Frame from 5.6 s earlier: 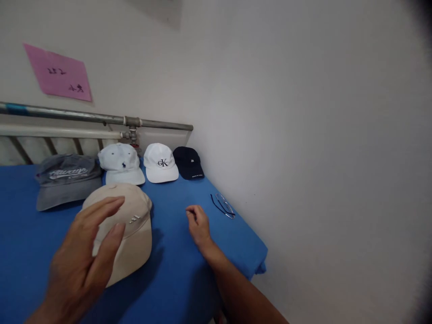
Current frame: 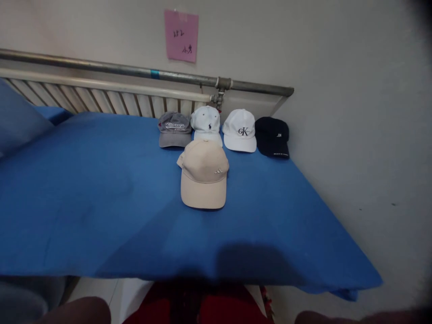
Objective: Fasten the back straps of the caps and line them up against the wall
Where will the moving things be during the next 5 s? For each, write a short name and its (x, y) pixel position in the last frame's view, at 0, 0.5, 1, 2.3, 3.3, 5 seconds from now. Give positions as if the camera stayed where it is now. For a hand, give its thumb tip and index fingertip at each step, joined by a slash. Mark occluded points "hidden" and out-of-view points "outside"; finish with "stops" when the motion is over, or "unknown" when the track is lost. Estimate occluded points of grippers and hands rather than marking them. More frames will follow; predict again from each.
beige baseball cap: (204, 173) (204, 173) (204, 173) (204, 173) (203, 144) hidden

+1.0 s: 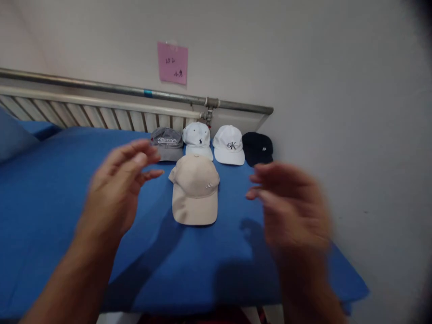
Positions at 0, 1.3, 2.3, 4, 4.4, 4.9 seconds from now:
beige baseball cap: (195, 188) (195, 188) (194, 160) hidden (131, 138) (132, 137)
left hand: (141, 160)/(140, 147) (175, 173)/(174, 167) (176, 177)/(177, 168) unknown
right hand: (256, 194)/(263, 173) (221, 172)/(224, 172) (223, 169)/(227, 168) (216, 168)/(217, 170) stops

